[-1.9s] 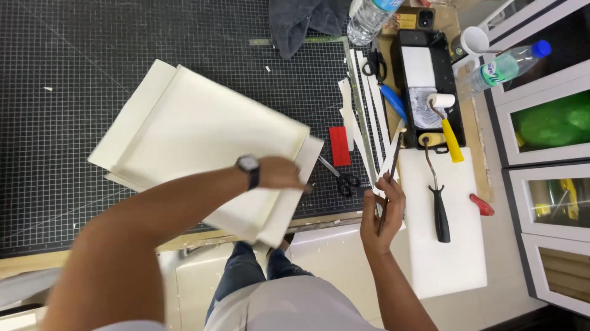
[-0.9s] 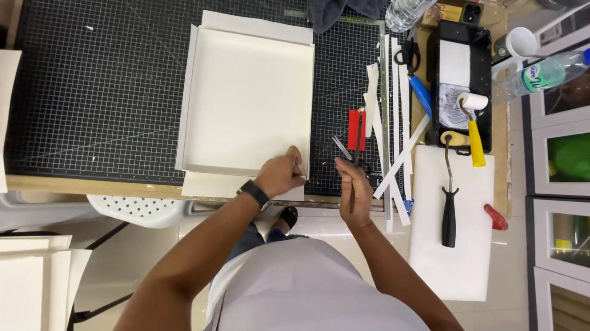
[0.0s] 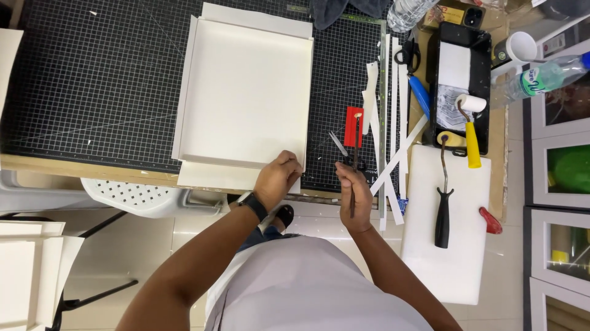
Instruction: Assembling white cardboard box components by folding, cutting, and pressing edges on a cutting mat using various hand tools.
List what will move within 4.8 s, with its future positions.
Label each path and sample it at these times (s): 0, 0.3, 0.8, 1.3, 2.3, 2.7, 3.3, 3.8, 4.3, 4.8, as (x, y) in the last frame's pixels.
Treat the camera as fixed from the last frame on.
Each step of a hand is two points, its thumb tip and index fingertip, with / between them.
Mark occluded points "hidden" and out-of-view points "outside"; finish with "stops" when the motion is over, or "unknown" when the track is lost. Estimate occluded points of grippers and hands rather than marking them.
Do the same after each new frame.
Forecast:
white cardboard box tray: (245, 96) (246, 96) (247, 93) (254, 107) (255, 107) (254, 106) (253, 99) (253, 104) (252, 105) (253, 90)
thin glue brush: (355, 164) (357, 166) (354, 156) (355, 102) (336, 69) (341, 69) (334, 98) (333, 100) (332, 102) (325, 82)
left hand: (300, 174)/(298, 173) (299, 175)/(297, 173) (301, 173)/(298, 173) (299, 101)/(302, 88) (329, 77)/(325, 35) (329, 75)/(326, 32) (315, 64)/(329, 55) (325, 57)/(347, 30) (320, 58)/(335, 23) (265, 36)/outside
right hand: (346, 180)/(338, 167) (348, 181)/(340, 168) (346, 172)/(339, 158) (355, 108)/(354, 96) (335, 70)/(333, 65) (339, 72)/(338, 66) (319, 107)/(324, 99) (317, 109)/(321, 100) (318, 111)/(322, 102) (322, 88)/(319, 76)

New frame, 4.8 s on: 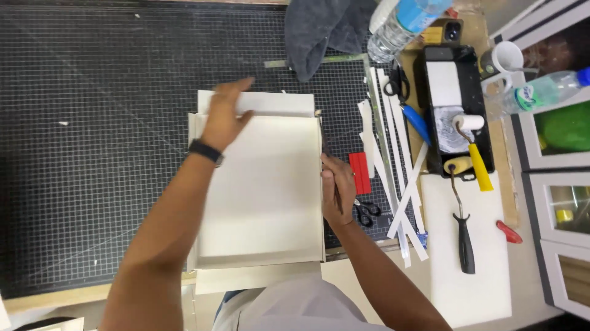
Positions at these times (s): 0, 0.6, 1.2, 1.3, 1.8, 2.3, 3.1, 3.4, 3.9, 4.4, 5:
white cardboard box tray: (258, 188) (255, 188) (256, 188) (256, 189) (248, 186) (209, 162) (249, 169) (248, 163) (248, 165) (247, 169) (245, 165)
thin glue brush: (329, 164) (224, 141) (226, 137) (241, 136) (401, 177) (462, 166) (443, 168) stops
left hand: (252, 112)/(253, 78) (198, 128)/(178, 93) (197, 129)/(178, 94) (197, 128)/(179, 93) (192, 160)/(169, 117) (293, 111)/(294, 104) (316, 227)/(316, 187) (317, 229)/(310, 197) (314, 233)/(305, 205) (317, 227)/(314, 227) (314, 223)/(309, 223)
right hand: (328, 171)/(322, 158) (220, 145)/(213, 139) (222, 138)/(217, 134) (234, 137)/(228, 132) (401, 177)/(402, 169) (462, 171)/(465, 164) (388, 198)/(387, 188) (338, 217)/(336, 204) (338, 220)/(335, 208) stops

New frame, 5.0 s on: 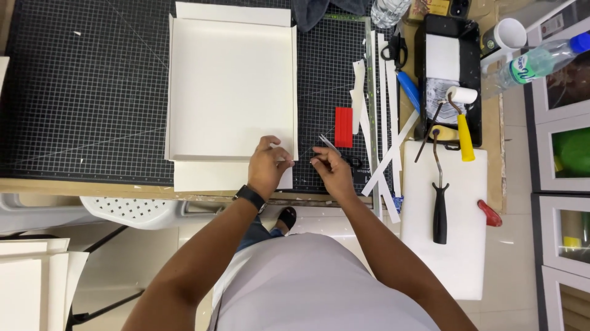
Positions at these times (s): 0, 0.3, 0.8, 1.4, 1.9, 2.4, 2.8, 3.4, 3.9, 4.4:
white cardboard box tray: (232, 90) (232, 90) (234, 88) (236, 88) (232, 75) (232, 78) (218, 102) stops
red plastic scraper: (343, 127) (343, 127) (343, 127) (343, 127) (341, 123) (341, 120) (341, 119) (301, 126) (302, 54) (292, 123)
left hand: (291, 161)/(287, 160) (292, 161)/(288, 158) (292, 158)/(286, 158) (318, 88)/(297, 62) (299, 59)/(284, 47) (294, 26)/(284, 30) (295, 76)/(281, 61) (282, 143)/(274, 129) (280, 142)/(272, 130) (279, 156)/(271, 138)
right hand: (314, 159)/(312, 148) (314, 158)/(312, 147) (315, 150)/(314, 140) (324, 129)/(327, 123) (333, 126)/(350, 115) (331, 123)/(348, 111) (332, 123)/(348, 109) (300, 133)/(306, 113) (306, 64)/(304, 38) (292, 132)/(296, 110)

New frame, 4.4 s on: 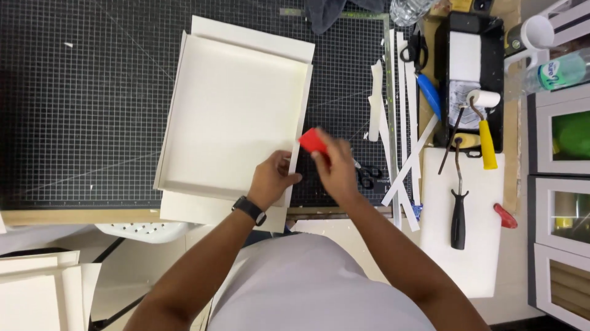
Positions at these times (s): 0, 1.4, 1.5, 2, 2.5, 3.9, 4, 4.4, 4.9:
white cardboard box tray: (235, 121) (228, 130) (230, 129) (219, 138) (219, 133) (219, 130) (218, 128) (225, 102) (238, 201)
red plastic scraper: (313, 143) (426, 161) (416, 148) stops
white bone folder: (375, 103) (375, 103) (375, 103) (372, 98) (323, 162) (334, 62) (381, 95) (398, 143) (398, 143)
black-handled scissors with silver blades: (361, 171) (361, 171) (361, 171) (361, 171) (361, 171) (361, 171) (361, 171) (362, 170) (378, 171)
left hand: (300, 177)/(289, 157) (311, 163)/(298, 154) (310, 159)/(298, 154) (315, 146)/(293, 133) (311, 140)/(292, 130) (298, 93)/(277, 105) (307, 126)/(291, 121) (294, 94)/(274, 87) (340, 172)/(335, 164)
right hand: (314, 153)/(318, 130) (390, 137)/(400, 121) (368, 126)/(379, 113) (371, 122)/(377, 115) (325, 200)/(331, 169) (344, 90)/(347, 68) (385, 120)/(393, 100) (369, 182)/(374, 174) (385, 187)/(392, 181)

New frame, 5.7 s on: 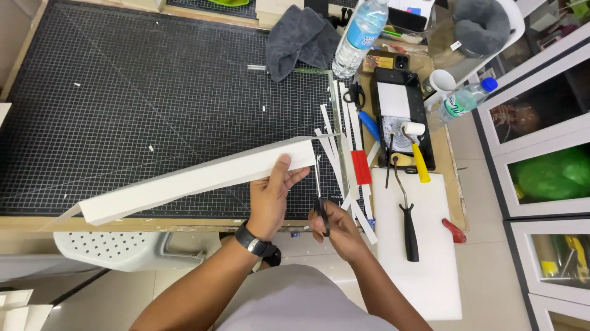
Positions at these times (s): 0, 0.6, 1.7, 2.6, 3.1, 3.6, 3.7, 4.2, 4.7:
white cardboard box tray: (195, 182) (195, 184) (183, 164) (175, 132) (171, 143) (162, 140) (162, 145) (157, 149) (159, 150)
black-handled scissors with silver blades: (320, 198) (321, 199) (340, 154) (296, 113) (310, 121) (277, 186) (231, 219) (184, 206) (183, 207)
left hand: (284, 163)/(288, 157) (287, 165)/(291, 157) (277, 158)/(282, 150) (282, 151)/(277, 145) (85, 150)/(59, 99) (93, 142)/(91, 127) (103, 153)/(105, 139) (102, 164)/(105, 147) (101, 169)/(109, 151)
right hand: (311, 216)/(311, 223) (313, 217)/(316, 228) (308, 165)/(338, 158) (291, 142)/(305, 114) (302, 145)/(315, 120) (229, 198)/(251, 183) (192, 228)/(204, 216) (142, 226)/(151, 233) (144, 228)/(152, 239)

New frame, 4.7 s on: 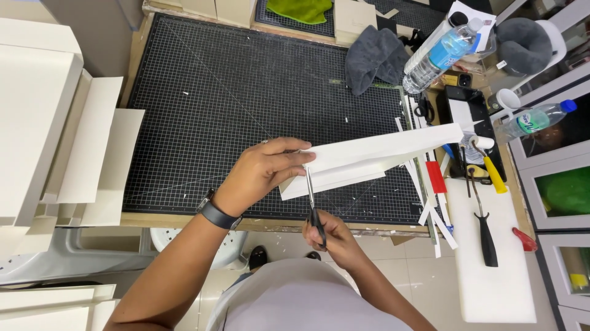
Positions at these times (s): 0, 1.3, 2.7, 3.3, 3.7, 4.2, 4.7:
white cardboard box tray: (362, 159) (363, 158) (367, 163) (368, 163) (368, 164) (369, 167) (381, 160)
black-handled scissors with silver blades: (313, 209) (363, 183) (318, 216) (317, 218) (318, 220) (379, 190) (398, 188)
left hand: (305, 173)/(313, 159) (319, 164)/(317, 156) (310, 186)/(318, 169) (310, 187)/(318, 170) (310, 187)/(318, 171) (313, 186)/(320, 179) (343, 195)/(366, 153)
right hand: (307, 226)/(307, 237) (341, 194)/(350, 199) (313, 238)/(312, 245) (311, 240)/(313, 248) (313, 239)/(316, 249) (355, 195)/(365, 192) (370, 188)/(379, 190)

